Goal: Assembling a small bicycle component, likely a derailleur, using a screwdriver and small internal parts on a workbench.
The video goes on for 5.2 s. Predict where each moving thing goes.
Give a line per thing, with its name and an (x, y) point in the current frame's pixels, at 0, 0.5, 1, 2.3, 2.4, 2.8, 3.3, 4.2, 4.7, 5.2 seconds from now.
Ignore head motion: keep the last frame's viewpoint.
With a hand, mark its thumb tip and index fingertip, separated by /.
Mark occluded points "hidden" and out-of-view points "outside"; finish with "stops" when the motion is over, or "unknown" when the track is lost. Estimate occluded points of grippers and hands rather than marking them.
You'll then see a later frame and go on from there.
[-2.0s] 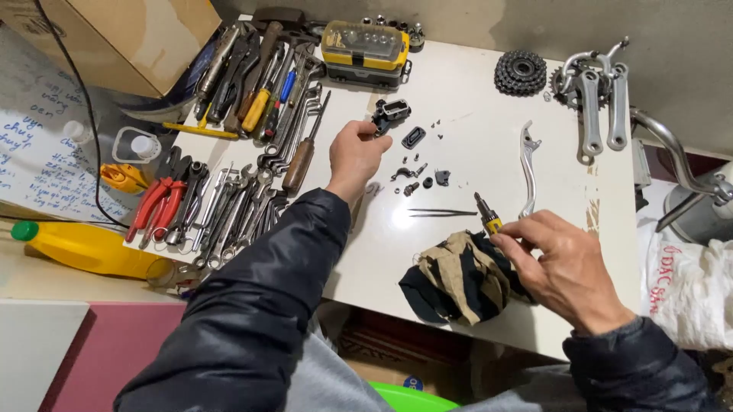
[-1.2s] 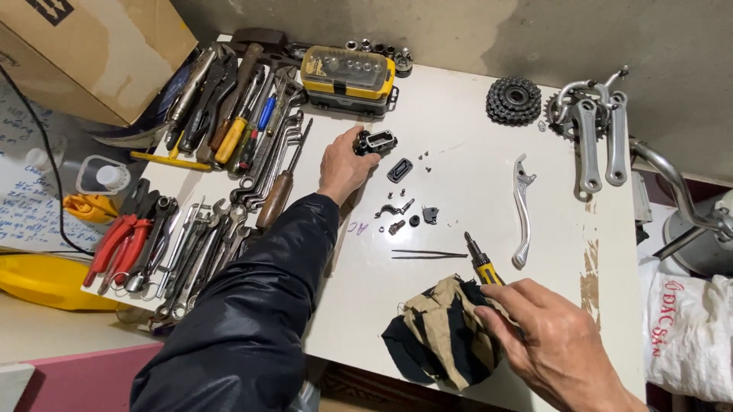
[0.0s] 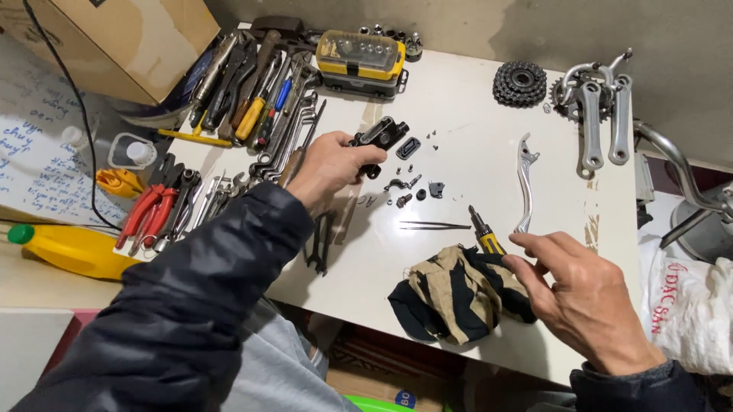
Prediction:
black brake master cylinder body: (379, 137) (390, 166) (385, 159) (445, 223) (417, 192) (340, 148) (357, 152) (340, 121) (346, 135) (386, 157)
black reservoir cap: (408, 148) (408, 148) (408, 148) (408, 148) (408, 148) (408, 148) (408, 148) hidden hidden (455, 147)
left hand: (382, 155)/(371, 149) (385, 191)/(382, 181) (395, 180)/(378, 176) (435, 222)/(437, 205) (407, 191)/(411, 187) (345, 144)/(345, 150) (367, 160)/(355, 141) (349, 120)/(350, 115) (324, 105)/(353, 127) (381, 141)/(392, 139)
right hand: (506, 266)/(511, 239) (473, 293)/(476, 264) (458, 268)/(465, 251) (476, 237)/(461, 211) (479, 229)/(470, 208) (462, 222)/(466, 225) (441, 162)/(438, 156) (427, 148)/(431, 144) (423, 151)/(428, 143) (478, 151)/(458, 151)

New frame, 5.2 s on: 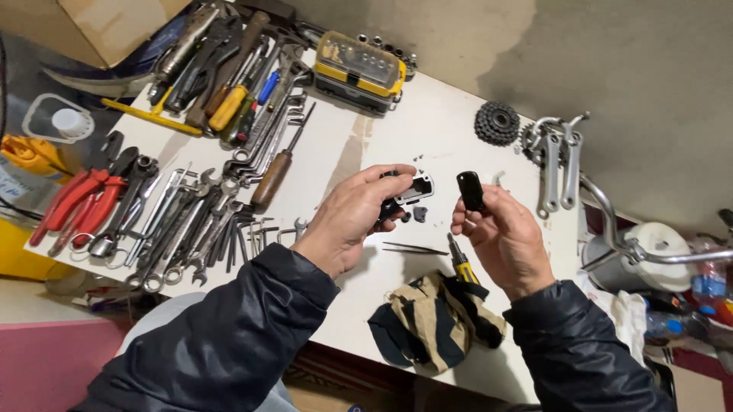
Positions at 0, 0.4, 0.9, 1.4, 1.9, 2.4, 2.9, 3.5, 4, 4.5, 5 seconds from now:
black brake master cylinder body: (408, 192) (431, 231) (443, 244) (438, 246) (433, 247) (433, 247) (439, 264) (436, 272) (432, 263) (380, 218) (399, 237)
black reservoir cap: (470, 190) (480, 234) (464, 246) (453, 242) (446, 243) (446, 242) (461, 256) (461, 266) (455, 256) (395, 202) (411, 224)
left hand: (411, 178)/(412, 173) (440, 200)/(441, 215) (467, 231)/(449, 235) (456, 218)/(442, 235) (448, 214)/(439, 229) (446, 221)/(440, 231) (474, 225)/(460, 250) (465, 245)/(468, 265) (454, 237)/(464, 234) (390, 178)/(402, 178) (406, 198)/(417, 192)
right hand: (485, 196)/(465, 191) (502, 227)/(479, 238) (485, 229)/(467, 227) (460, 250)/(464, 220) (449, 253)/(450, 223) (450, 253)/(452, 224) (473, 246)/(467, 219) (474, 258)/(469, 222) (483, 253)/(476, 230) (460, 256)/(467, 245) (459, 310)/(452, 295)

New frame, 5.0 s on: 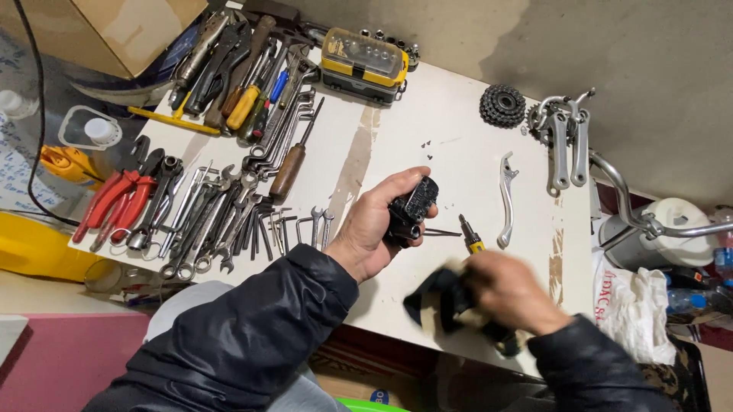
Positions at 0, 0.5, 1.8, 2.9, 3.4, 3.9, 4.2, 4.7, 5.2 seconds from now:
black brake master cylinder body: (410, 213) hidden (442, 259) hidden (445, 275) (442, 275) (440, 275) (437, 275) (442, 268)
black and tan cloth: (456, 302) (482, 246) (482, 258) (478, 263) (475, 267) (472, 269) (475, 277) (478, 281) (486, 285)
left hand: (415, 174)/(425, 170) (473, 205)/(480, 198) (470, 218)/(476, 215) (481, 237)/(474, 249) (482, 235)/(474, 248) (467, 232)/(470, 249) (464, 234)/(461, 255) (457, 245)/(458, 256) (456, 248)/(459, 255)
right hand: (473, 286)/(466, 272) (479, 241)/(483, 229) (479, 245)/(480, 237) (474, 253)/(474, 238) (469, 266)/(465, 239) (456, 251)/(469, 231) (460, 254)/(472, 245) stops

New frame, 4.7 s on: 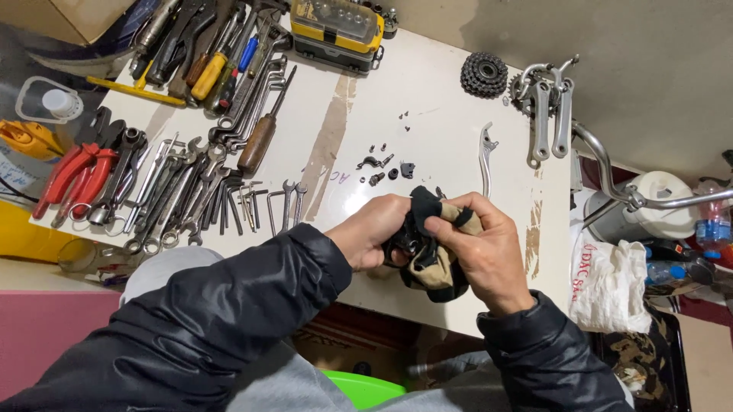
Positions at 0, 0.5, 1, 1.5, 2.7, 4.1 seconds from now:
black brake master cylinder body: (403, 243) (407, 235) (412, 234) (406, 226) (404, 233) (408, 224)
black reservoir cap: hidden hidden (422, 228) hidden hidden (415, 213)
left hand: (423, 213)/(424, 223) (422, 215)/(424, 222) (429, 212)/(424, 221) (439, 185)/(441, 196) (434, 197)/(450, 186) (429, 189)/(437, 194)
right hand: (422, 222)/(432, 211) (423, 222)/(435, 214) (445, 214)/(447, 213) (420, 216)/(436, 199) (418, 219)/(438, 197) (434, 210)/(443, 187)

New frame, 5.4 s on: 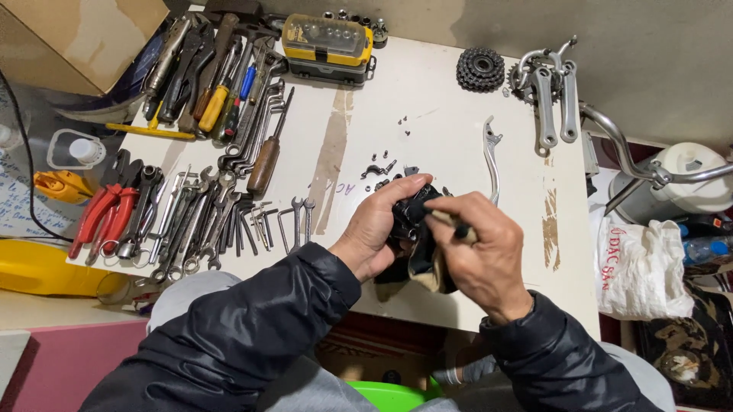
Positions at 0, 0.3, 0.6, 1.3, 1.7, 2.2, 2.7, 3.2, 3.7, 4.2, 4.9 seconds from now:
black brake master cylinder body: (409, 217) (410, 219) (416, 229) (408, 230) (414, 235) (407, 226) (409, 231) (409, 229) (409, 227) (418, 218) (412, 214)
black reservoir cap: (420, 203) (422, 203) (421, 217) hidden hidden hidden hidden hidden hidden (427, 210) (422, 201)
black and tan cloth: (432, 250) (425, 254) (441, 238) (427, 247) (434, 242) (427, 245) (424, 248) (425, 248) (424, 249) (470, 228) (477, 240)
left hand: (421, 176)/(428, 175) (423, 177)/(427, 174) (427, 189)/(437, 183) (428, 188)/(431, 185) (426, 194)/(435, 186) (421, 189)/(433, 185) (425, 188)/(437, 183) (425, 187)/(438, 181) (423, 188)/(439, 184) (430, 184)/(440, 204) (422, 176)/(424, 200)
right hand: (430, 220)/(427, 205) (423, 226)/(416, 218) (448, 204)/(444, 194) (430, 229)/(415, 228) (446, 223)/(431, 211) (433, 229)/(427, 215) (424, 233)/(417, 224) (434, 237)/(420, 222) (427, 238)/(419, 225) (448, 206)/(446, 191) (471, 205)/(474, 193)

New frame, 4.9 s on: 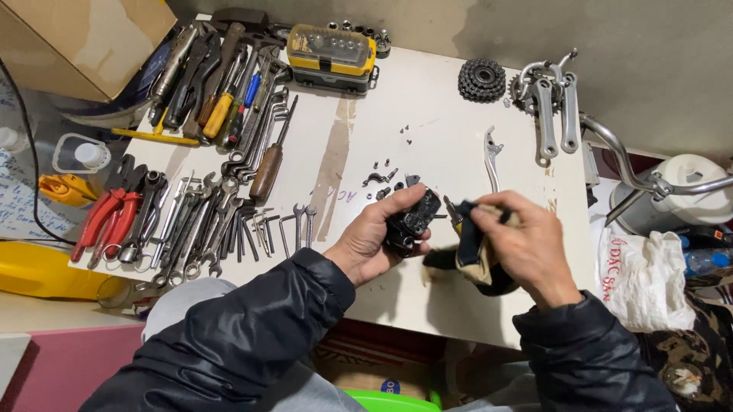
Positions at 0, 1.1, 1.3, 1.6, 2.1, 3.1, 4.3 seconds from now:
black brake master cylinder body: (411, 223) (409, 216) (406, 216) (405, 214) (400, 218) (365, 179) (367, 165)
black reservoir cap: (421, 211) hidden hidden hidden hidden (370, 165) (373, 156)
black and tan cloth: (476, 250) (449, 267) stops
left hand: (422, 185)/(424, 209) (424, 218)/(416, 192) (421, 230)/(405, 192) (421, 231)/(405, 188) (412, 231)/(401, 196) (366, 171)/(361, 173) (371, 161)/(370, 155)
right hand: (470, 215)/(474, 202) (436, 210)/(431, 190) (435, 215)/(433, 201) (437, 216)/(435, 205) (423, 224)/(421, 216) (434, 156)/(439, 149) (425, 115)/(424, 119)

